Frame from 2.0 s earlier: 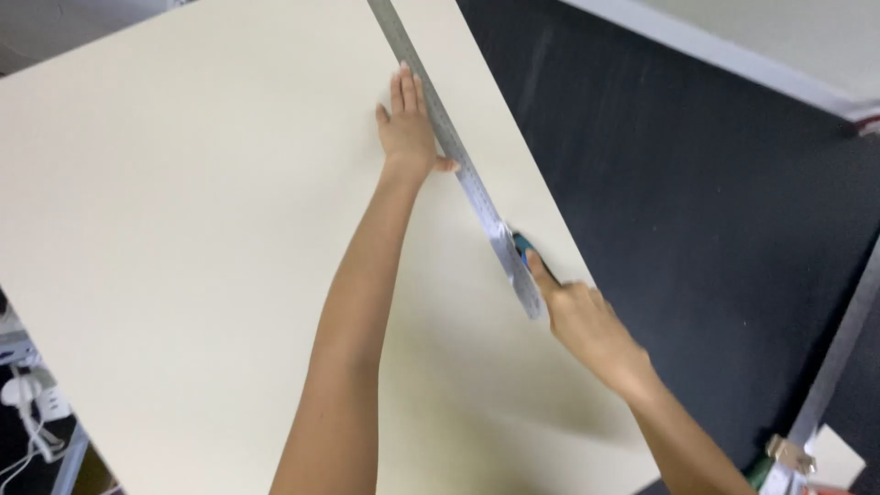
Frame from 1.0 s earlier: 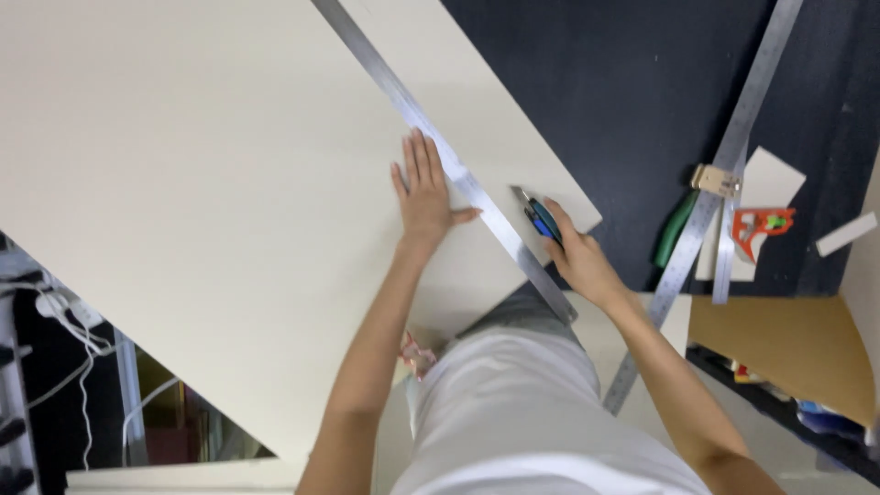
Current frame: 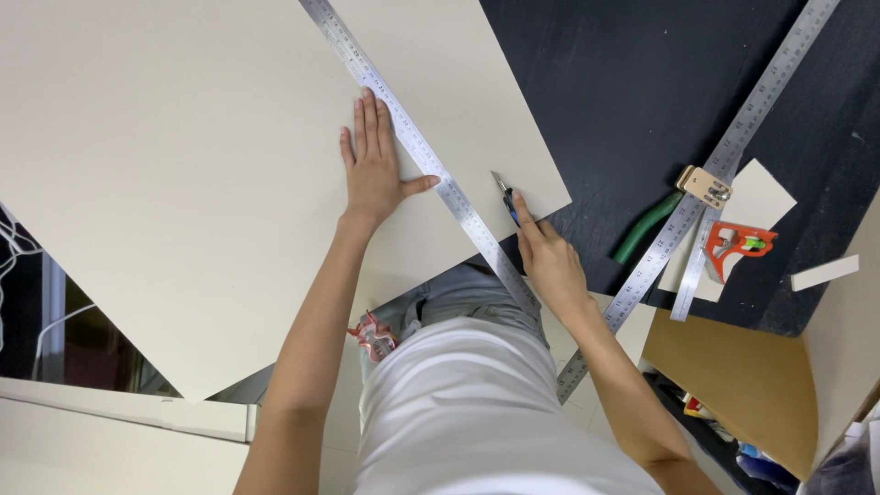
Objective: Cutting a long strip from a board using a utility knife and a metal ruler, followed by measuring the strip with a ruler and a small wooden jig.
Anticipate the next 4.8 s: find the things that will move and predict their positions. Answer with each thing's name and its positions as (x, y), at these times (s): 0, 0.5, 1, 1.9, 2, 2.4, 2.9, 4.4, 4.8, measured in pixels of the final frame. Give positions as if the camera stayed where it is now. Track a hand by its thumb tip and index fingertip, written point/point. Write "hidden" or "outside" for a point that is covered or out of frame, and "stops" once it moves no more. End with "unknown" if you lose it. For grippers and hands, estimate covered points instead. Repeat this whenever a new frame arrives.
blue and black utility knife: (510, 203) (514, 204) (514, 207) (513, 209) (513, 208) (523, 202) outside outside outside
shorter steel ruler: (411, 140) (403, 126) (432, 90) (428, 73) (428, 74) (431, 82) (437, 93) (426, 72) (432, 88)
left hand: (443, 182)/(378, 105) (439, 185)/(376, 96) (458, 156)/(403, 49) (463, 153)/(412, 48) (463, 152)/(411, 49) (459, 152)/(413, 51) (458, 157)/(412, 53) stops
right hand: (519, 236)/(518, 196) (528, 245)/(511, 193) (533, 247)/(509, 195) (522, 251)/(510, 205) (522, 249)/(509, 205) (545, 234)/(522, 201) outside outside outside

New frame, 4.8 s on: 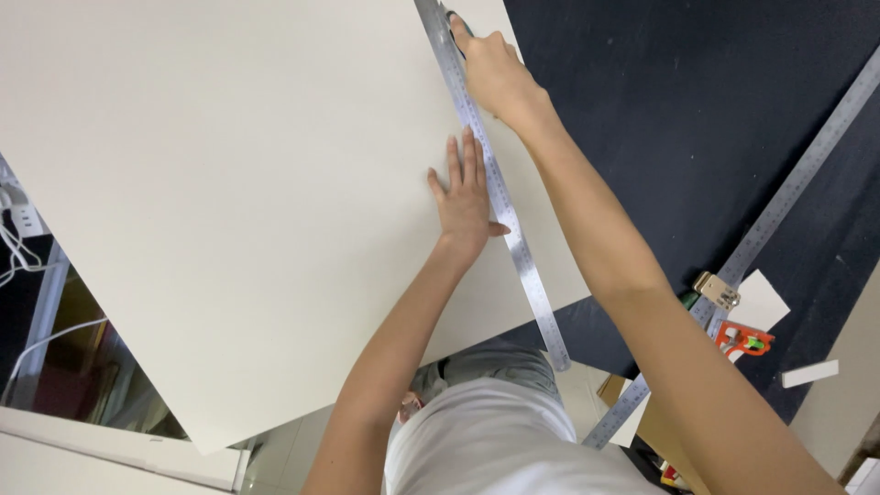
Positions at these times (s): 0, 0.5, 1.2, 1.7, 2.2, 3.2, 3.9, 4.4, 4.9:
blue and black utility knife: (457, 28) (560, 292) (456, 2) (451, 19) (560, 307) (690, 233) outside outside outside
shorter steel ruler: (488, 168) (498, 187) (488, 172) (490, 172) (496, 182) (498, 208) stops
long narrow cream strip: hidden hidden hidden hidden hidden (577, 138) outside (548, 493) (512, 484)
left hand: (503, 234)/(476, 142) (502, 228)/(474, 135) (503, 236)/(476, 148) (505, 236)/(478, 149) (503, 228)/(479, 142) (488, 218)/(465, 176) (476, 261)/(470, 216) (449, 305)/(449, 261) (416, 315)/(417, 275)
right hand: (491, 61)/(454, 16) (600, 342)/(558, 285) (474, 43)/outside (465, 49)/(453, 14) (578, 348)/(563, 306) (658, 260)/(685, 257) outside outside outside

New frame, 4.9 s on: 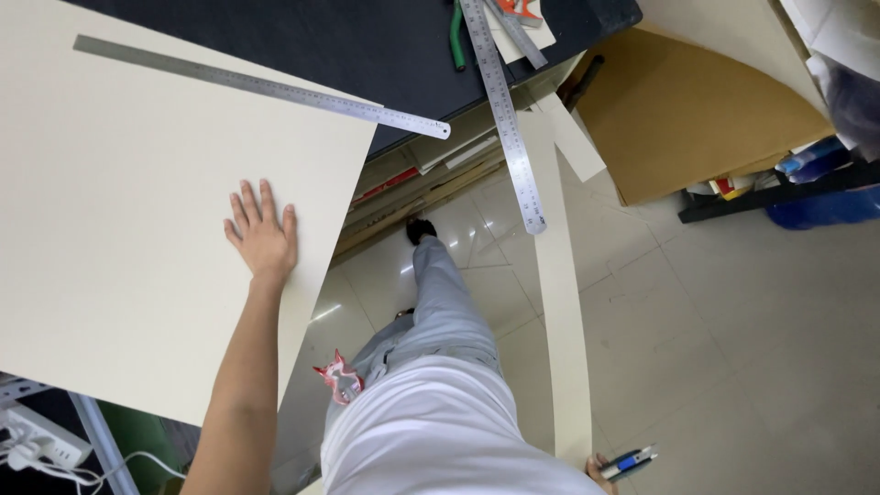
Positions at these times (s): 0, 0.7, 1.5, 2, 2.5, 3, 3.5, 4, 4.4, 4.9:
large cream board: (151, 213) (151, 213) (134, 224) (118, 214) (108, 265) (29, 311) (97, 356) (221, 380) (278, 431) outside
blue and black utility knife: (626, 465) (616, 217) (632, 58) (370, 113) (370, 104) (433, 66) (397, 161) (423, 157) (448, 182) (364, 280)
shorter steel ruler: (264, 87) (264, 87) (264, 87) (271, 83) (298, 87) (344, 65) (371, 36) stops
long narrow cream strip: (561, 289) (561, 203) (562, 125) stops
left hand: (289, 204)/(263, 181) (294, 232)/(269, 206) (167, 392)/(161, 412) (143, 353)/(133, 367) (122, 399)/(94, 409) outside outside outside outside unknown
right hand: (594, 467)/(603, 463) (590, 228)/(603, 221) (587, 74)/(598, 67) (392, 146)/(395, 117) (402, 128)/(389, 101) (441, 101)/(449, 99) (400, 192)/(399, 180) (425, 184)/(425, 173) (449, 206)/(447, 192) (373, 303)/(368, 299)

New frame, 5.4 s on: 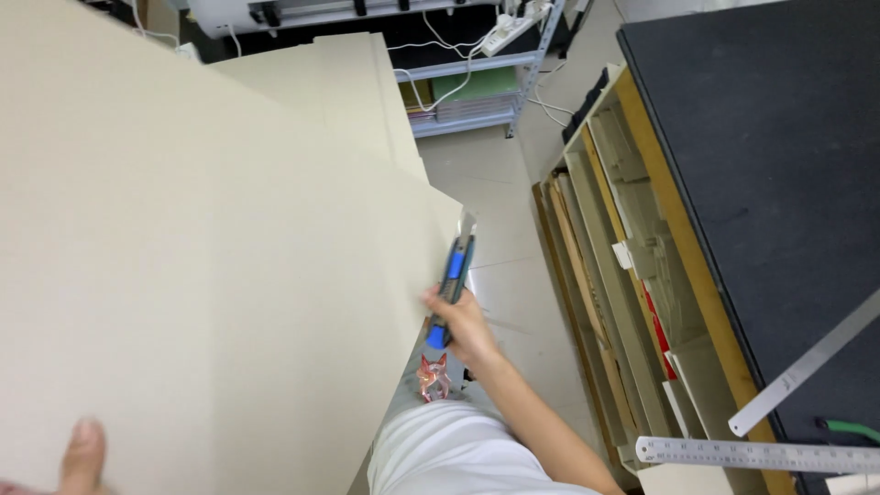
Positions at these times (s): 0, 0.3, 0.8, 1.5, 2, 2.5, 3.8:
large cream board: (199, 282) (240, 287) (263, 221) (269, 163) (235, 154) (262, 157) (248, 162)
blue and black utility knife: (452, 279) (472, 255) (475, 212) (469, 170) (432, 171) (451, 180) (434, 190)
left hand: (101, 418)/(24, 426) (211, 380)/(170, 382) (334, 274)/(305, 297) (257, 270)/(264, 286) (223, 251)/(218, 271) (229, 256)/(224, 270) (221, 278)/(228, 286)
right hand: (421, 293)/(431, 292) (431, 280)/(452, 270) (452, 234)/(458, 227) (457, 195)/(464, 182) (420, 188)/(437, 176) (438, 202)/(452, 193) (424, 207)/(431, 199)

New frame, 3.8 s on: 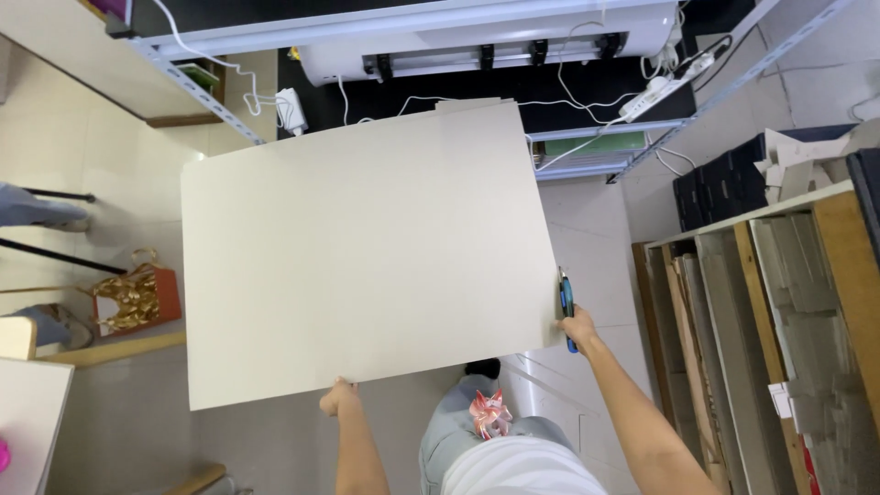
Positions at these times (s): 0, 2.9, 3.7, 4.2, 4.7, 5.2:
blue and black utility knife: (567, 302) outside outside outside outside outside
right hand: (556, 324)/(560, 308) outside outside outside outside outside

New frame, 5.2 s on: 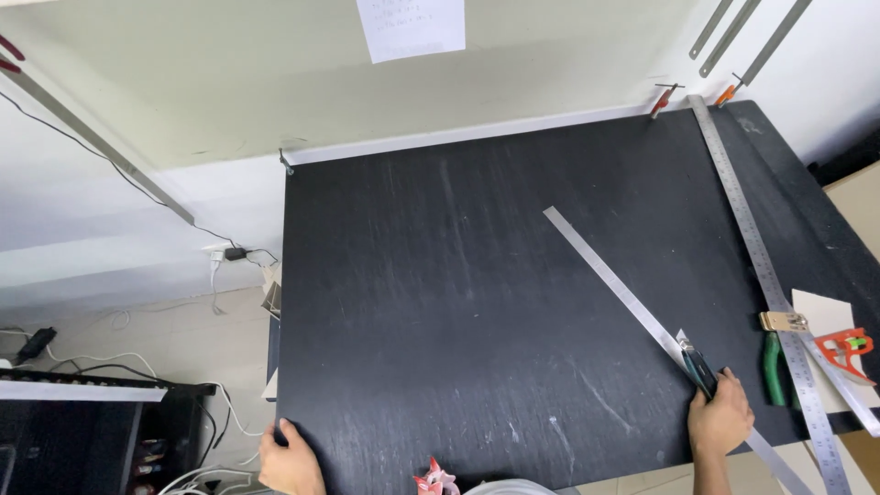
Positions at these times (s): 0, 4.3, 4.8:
blue and black utility knife: (697, 367) (734, 393) (734, 393)
right hand: (704, 391)/(716, 375) outside outside

